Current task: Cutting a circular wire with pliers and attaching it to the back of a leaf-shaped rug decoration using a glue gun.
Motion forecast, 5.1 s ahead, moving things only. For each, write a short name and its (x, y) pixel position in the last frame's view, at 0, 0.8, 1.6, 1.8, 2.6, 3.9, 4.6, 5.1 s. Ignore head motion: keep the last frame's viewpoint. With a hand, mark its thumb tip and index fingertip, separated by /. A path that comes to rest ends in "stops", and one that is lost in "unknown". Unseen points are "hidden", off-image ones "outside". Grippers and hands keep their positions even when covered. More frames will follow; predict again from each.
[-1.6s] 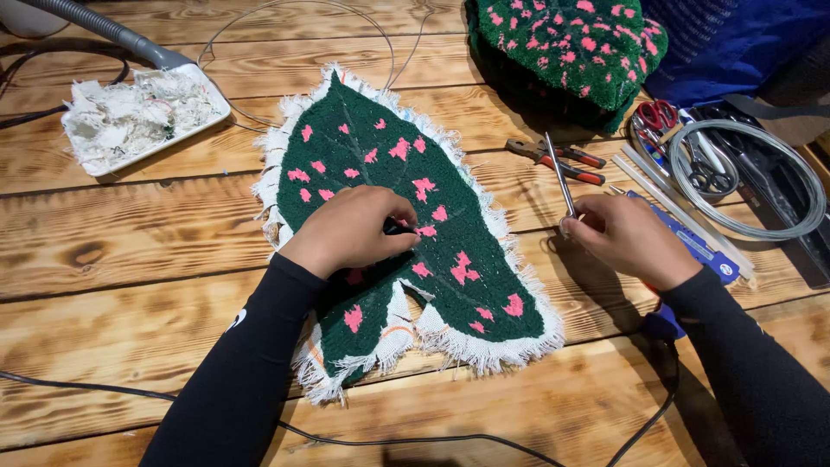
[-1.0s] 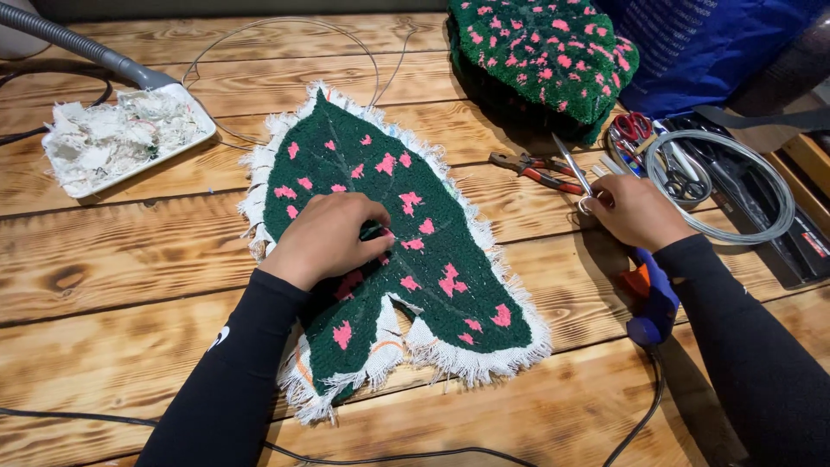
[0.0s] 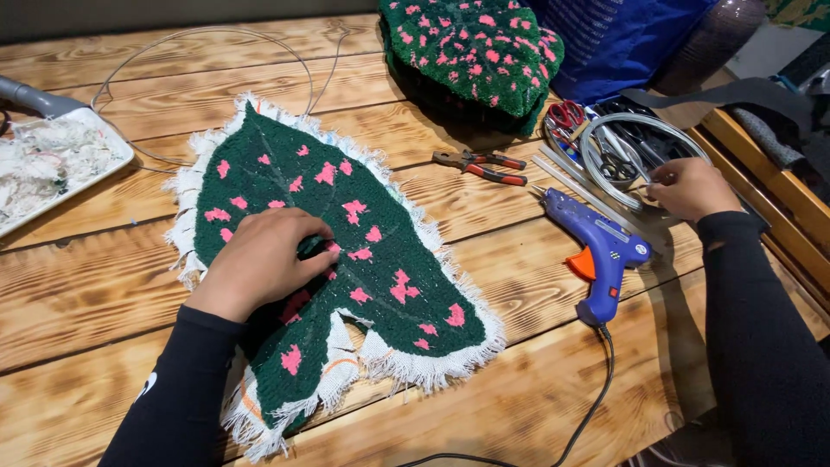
blue hot glue gun: (602, 241) (602, 238) (388, 240) (363, 229) (333, 228) (327, 243) (323, 247) (286, 264)
long translucent glue stick: (586, 183) (586, 183) (586, 183) (586, 183) (545, 183) (538, 235) (483, 251) (457, 257)
left hand: (334, 257)/(324, 242) (333, 255)/(328, 241) (391, 224)/(400, 218) (339, 208)/(351, 206) (309, 208)/(329, 205) (336, 221)/(344, 213) (350, 226)/(355, 217) (373, 234)/(375, 226)
right hand: (650, 190)/(654, 179) (579, 220)/(596, 190) (396, 257)/(397, 175) (498, 167)/(512, 145) (547, 181)/(557, 176) (484, 247)/(479, 221) (481, 250)/(472, 243) (447, 268)/(436, 227)

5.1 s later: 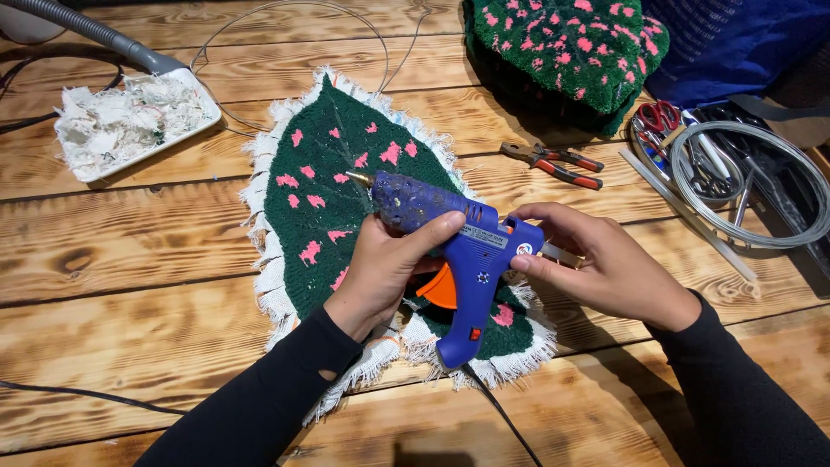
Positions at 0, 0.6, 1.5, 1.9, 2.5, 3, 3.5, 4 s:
blue hot glue gun: (460, 236) (454, 236) (514, 256) (617, 243) (640, 259) (521, 228) stops
long translucent glue stick: (564, 256) (570, 253) (656, 281) (736, 256) (739, 299) (741, 335) stops
left hand: (452, 220)/(451, 212) (446, 216)/(449, 217) (469, 232)/(485, 233) (473, 235)/(485, 222) (423, 201)/(436, 184) (337, 143)/(355, 174) (269, 178)/(257, 172) (272, 181)/(255, 154)
right hand: (519, 265)/(511, 221) (561, 264)/(554, 247) (488, 293)/(492, 210) (569, 254)/(586, 192) (625, 261)/(651, 225) (543, 240)/(553, 204) (445, 205)/(459, 181) (413, 155)/(435, 166)

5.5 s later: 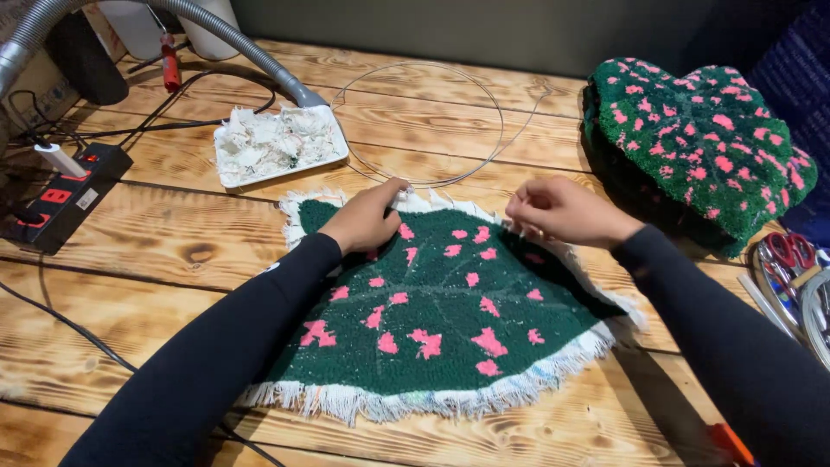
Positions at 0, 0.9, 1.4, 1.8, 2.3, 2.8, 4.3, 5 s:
green and pink leaf rug with white fringe: (434, 298) (437, 317) stops
thin circular wire loop: (419, 123) (435, 131) (440, 129) (452, 64) (480, 65) (554, 156) (456, 173) (491, 156)
left hand: (395, 214)/(405, 186) (373, 178)/(364, 172) (404, 217)/(390, 195) (422, 260)/(404, 207) (433, 207)/(409, 169) (397, 197)/(466, 206) (386, 223)/(352, 193) (426, 222)/(411, 192)
right hand: (508, 210)/(512, 222) (484, 187)/(472, 179) (484, 184)/(479, 176) (532, 107)/(517, 92) outside (556, 146)/(546, 141) (537, 234)/(535, 237) (577, 112)/(567, 111)

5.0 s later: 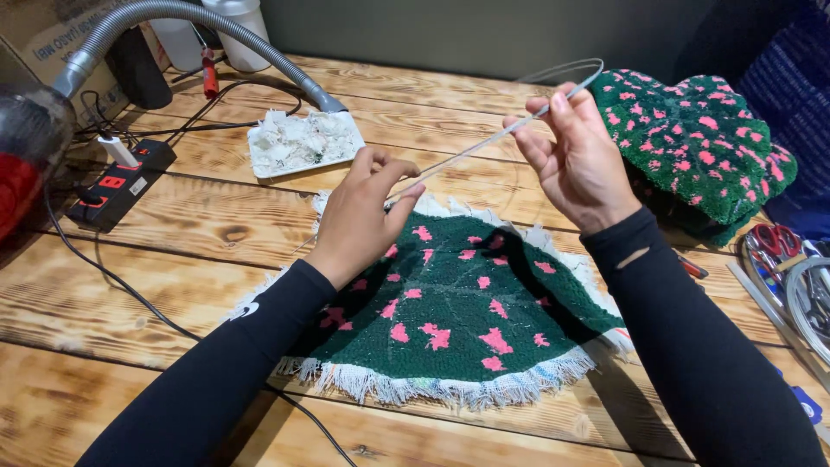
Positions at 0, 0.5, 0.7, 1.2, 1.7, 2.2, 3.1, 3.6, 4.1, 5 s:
thin circular wire loop: (486, 140) (473, 97) (489, 136) (443, 192) (460, 215) (495, 240) (501, 220) (483, 214) (478, 214) (484, 217)
red and black pliers: (691, 267) (691, 267) (691, 267) (691, 267) (691, 267) (691, 267) (691, 267) (691, 267) (691, 267) (611, 205)
left hand: (423, 196)/(410, 170) (347, 77)/(359, 70) (332, 96)/(345, 76) (333, 165)/(347, 165) (340, 182)/(351, 186) (359, 221)/(366, 231) (354, 206)/(361, 219) (357, 206)/(368, 215) (362, 205)/(368, 215) (362, 201)/(370, 206)
right hand: (564, 96)/(555, 96) (547, 65)/(565, 57) (608, 102)/(650, 59) (541, 175)/(565, 159) (548, 184)/(556, 171) (587, 197)/(581, 195) (585, 169)/(568, 176) (559, 172)/(562, 167) (597, 202)/(607, 189) (621, 224)/(645, 210)

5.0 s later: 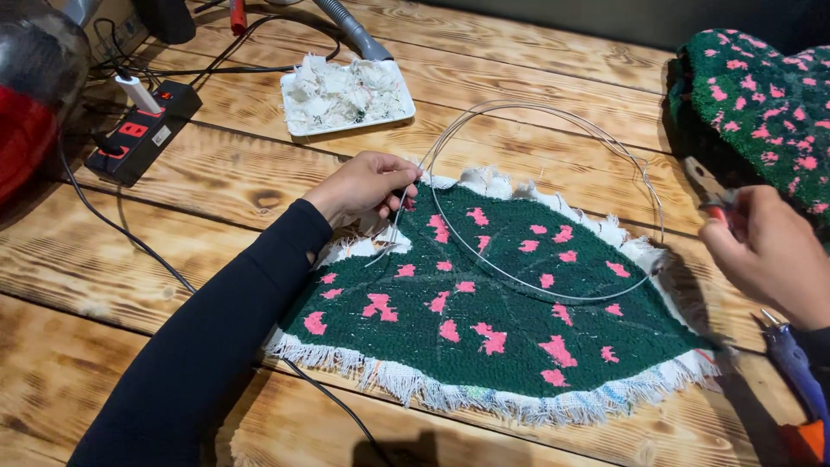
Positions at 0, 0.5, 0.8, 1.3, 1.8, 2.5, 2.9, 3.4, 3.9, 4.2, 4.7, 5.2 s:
thin circular wire loop: (545, 202) (542, 202) (545, 206) (541, 200) (534, 196) (537, 180) (521, 184) (525, 179) (519, 188) (513, 183) (493, 160) (494, 156)
red and black pliers: (716, 208) (475, 298) (448, 298) (434, 279) (444, 284) (447, 281) (434, 258) (418, 242) (411, 242) (412, 238) (404, 234) (399, 240)
left hand: (412, 173)/(419, 179) (419, 183)/(425, 184) (424, 186)/(425, 192) (425, 197)/(430, 188) (426, 192)/(431, 167) (424, 191)/(435, 156) (408, 172)/(419, 140) (399, 175)/(415, 145) (386, 170)/(400, 142) (385, 169)/(397, 141) (386, 170)/(394, 144) (385, 172)/(389, 149)
right hand: (708, 226)/(740, 212) (489, 318)/(474, 312) (460, 306)/(445, 303) (424, 288)/(445, 306) (433, 297)/(455, 309) (449, 303)/(482, 286) (445, 283)/(478, 262) (442, 282)/(471, 254) (428, 274)/(459, 247) (433, 269)/(463, 240) (409, 254)/(448, 247) (402, 257)/(440, 249)

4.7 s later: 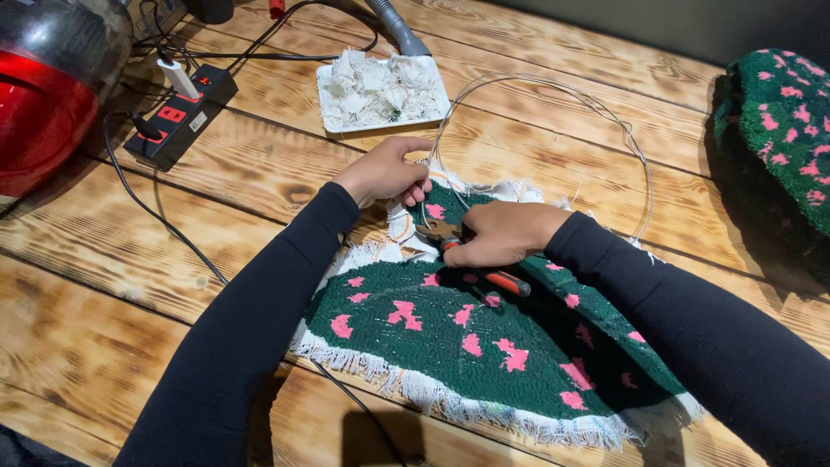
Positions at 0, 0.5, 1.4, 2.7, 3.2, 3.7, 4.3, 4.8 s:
thin circular wire loop: (541, 171) (541, 167) (547, 179) (597, 183) (652, 196) (623, 186) (627, 198) (627, 198)
red and black pliers: (463, 252) (454, 255) (466, 249) (609, 264) (680, 286) (675, 278) (601, 226) (581, 228)
left hand: (424, 171)/(432, 144) (422, 174)/(427, 148) (418, 175)/(433, 149) (411, 160)/(429, 149) (377, 155)/(388, 151) (422, 160)/(430, 152) (417, 164)/(417, 147) (349, 140)/(346, 147)
right hand: (448, 263)/(484, 256) (439, 264)/(475, 257) (458, 262)/(485, 244) (588, 289)/(590, 279) (672, 315)/(661, 292) (669, 300)/(652, 270) (588, 241)/(587, 222) (566, 242)/(564, 224)

